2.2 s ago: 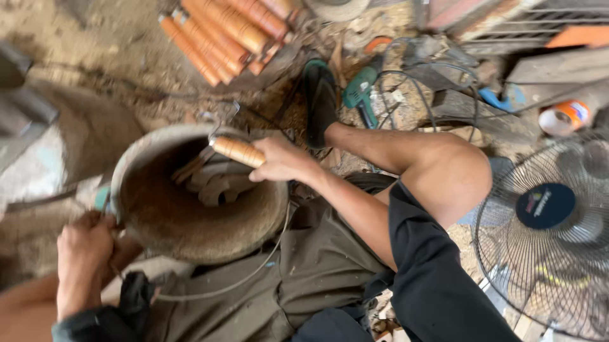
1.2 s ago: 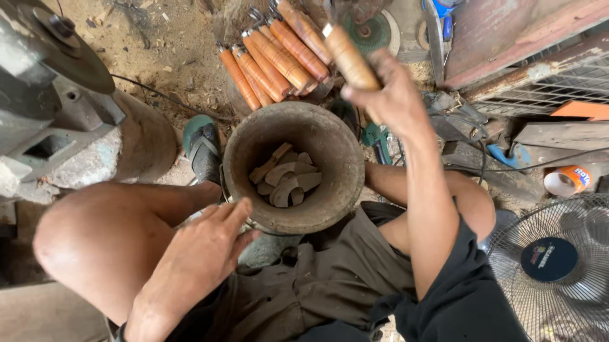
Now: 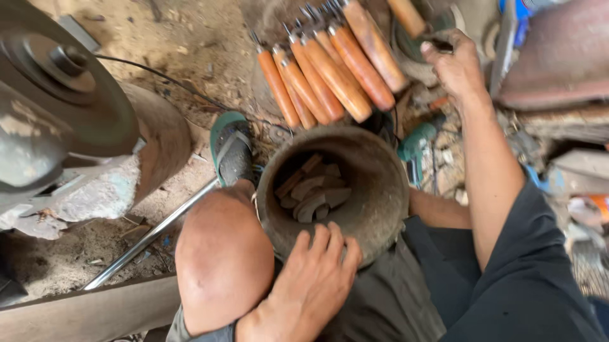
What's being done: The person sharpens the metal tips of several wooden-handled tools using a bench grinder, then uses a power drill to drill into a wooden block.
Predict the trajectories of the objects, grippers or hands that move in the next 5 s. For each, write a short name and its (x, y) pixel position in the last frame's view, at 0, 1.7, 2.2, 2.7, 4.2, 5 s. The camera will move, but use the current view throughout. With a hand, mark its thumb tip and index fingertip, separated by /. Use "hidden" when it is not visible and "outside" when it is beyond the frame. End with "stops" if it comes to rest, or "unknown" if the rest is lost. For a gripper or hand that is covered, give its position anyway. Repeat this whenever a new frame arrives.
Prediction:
dirty bucket with wire handle: (333, 195) (413, 231) (304, 106) outside hidden hidden
dark power strip: hidden hidden hidden hidden (404, 252) (388, 256)
left hand: (343, 268)/(342, 240) (386, 329)/(400, 320) unknown
right hand: (417, 49)/(424, 36) (497, 273)/(492, 270) outside (513, 213)/(514, 202) (385, 237)/(381, 234) (389, 260)/(396, 252)

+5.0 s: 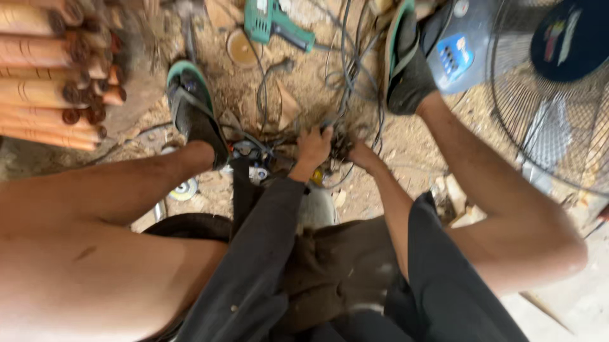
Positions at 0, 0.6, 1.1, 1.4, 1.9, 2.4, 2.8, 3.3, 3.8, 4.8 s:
green power drill: (264, 19) (264, 19) (264, 19) (264, 19) (264, 19) (264, 19) (264, 19) (264, 19) (264, 19) (234, 55)
dark power strip: (335, 141) (282, 89) (281, 93) (280, 88) (278, 95) (280, 95) (287, 93) (283, 107) (274, 113) (271, 115)
white plug with black cord: hidden hidden outside (279, 11) (292, 80) (283, 82) (294, 87) hidden hidden hidden
left hand: (329, 117)/(318, 112) (271, 75)/(258, 80) (269, 80)/(259, 88) (270, 79)/(260, 90) (270, 78)/(260, 88) (273, 79)/(264, 86) (277, 82)/(266, 87) (273, 90)/(266, 97) (264, 107)/(260, 112) outside/(219, 0)
right hand: (337, 145)/(344, 126) (316, 80)/(320, 81) (331, 3)/outside (301, 29)/(303, 14) (300, 94)/(292, 70) (290, 89)/(286, 64) (299, 88)/(304, 82) (297, 108)/(296, 102) (297, 98)/(297, 95) (283, 79)/(270, 51)

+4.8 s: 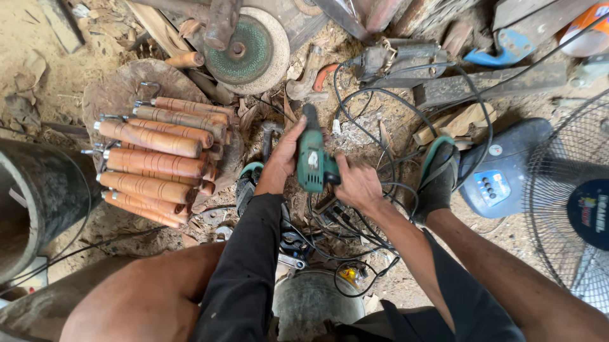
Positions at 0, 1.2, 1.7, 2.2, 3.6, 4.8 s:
green power drill: (312, 157) (377, 261) (387, 223) (390, 174) (375, 175) (381, 174)
left hand: (304, 119)/(313, 125) (406, 175)/(409, 173) outside (254, 28)/(242, 23) (282, 114)/(282, 101) (291, 96)/(265, 90)
right hand: (349, 182)/(342, 161) (360, 288)/(382, 241) (353, 281)/(367, 232) (360, 213)/(375, 179) (354, 213)/(363, 194) (353, 210)/(372, 185)

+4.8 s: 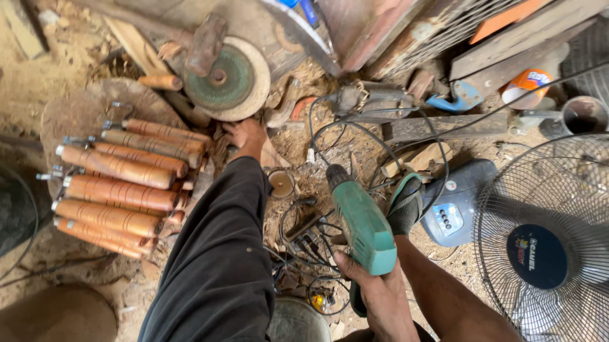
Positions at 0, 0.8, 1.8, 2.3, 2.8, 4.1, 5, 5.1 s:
green power drill: (362, 220) (343, 311) (324, 340) (336, 338) (360, 308) (333, 324) (327, 323) (327, 325)
gold drill bit: hidden (298, 101) (261, 212) (238, 195) (232, 171) (243, 179) (263, 191) (277, 177)
left hand: (264, 124)/(237, 116) (283, 105)/(300, 104) (310, 254)/(308, 230) (279, 212)/(290, 200) (273, 189)/(281, 185) (293, 218)/(307, 213) (312, 243)/(333, 215) (325, 233)/(336, 211)
right hand: (337, 257)/(351, 228) (351, 335)/(386, 291) (325, 332)/(372, 337) (335, 329)/(383, 335) (361, 309)/(414, 293) (324, 321)/(378, 325) (324, 319)/(364, 316) (321, 322)/(363, 319)

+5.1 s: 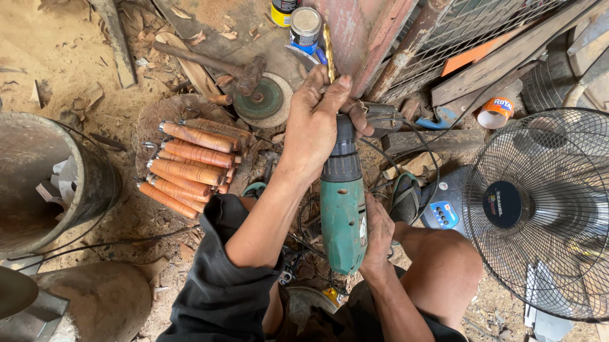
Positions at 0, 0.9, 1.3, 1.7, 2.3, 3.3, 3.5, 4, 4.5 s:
green power drill: (344, 211) (339, 214) (344, 205) (342, 207) (358, 193) (335, 258) (335, 262) (335, 190) (393, 155)
gold drill bit: (329, 55) (331, 74) (339, 63) (340, 71) (393, 62) (424, 182) (417, 184) (318, 94) (357, 90)
left hand: (347, 76)/(351, 82) (338, 69)/(348, 94) (356, 81)/(360, 99) (376, 115)/(366, 105) (397, 168)/(392, 161) (386, 252)/(381, 240) (376, 242)/(365, 237) (349, 131)/(341, 133) (307, 120)/(303, 108)
right hand: (339, 220)/(367, 192) (340, 217)/(366, 194) (335, 217)/(368, 189) (338, 217)/(370, 191) (349, 205)/(380, 178) (380, 212)/(382, 206) (377, 210)/(378, 205) (363, 230)/(357, 178) (373, 176)/(378, 168)

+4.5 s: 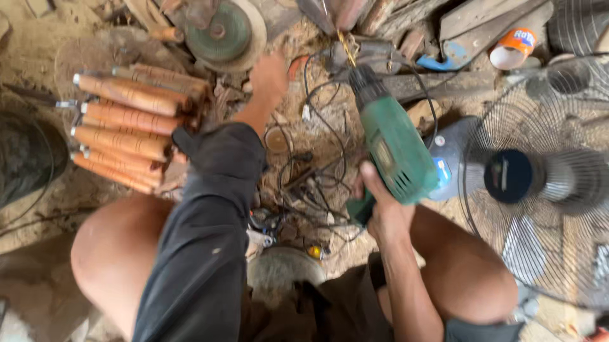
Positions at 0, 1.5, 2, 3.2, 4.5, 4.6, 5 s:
green power drill: (392, 143) (378, 148) (343, 174) (329, 169) stops
gold drill bit: (346, 48) hidden (277, 32) (268, 62) (264, 68) stops
pale curved wooden handle: hidden (324, 136) outside outside outside (245, 3) outside
left hand: (287, 75)/(281, 59) (358, 143)/(317, 73) outside outside outside stops
right hand: (365, 172)/(372, 157) (338, 183)/(357, 150) (312, 212)/(323, 199) (309, 204)/(315, 194) (307, 207)/(312, 206) (307, 206)/(312, 204) (307, 208)/(312, 200)

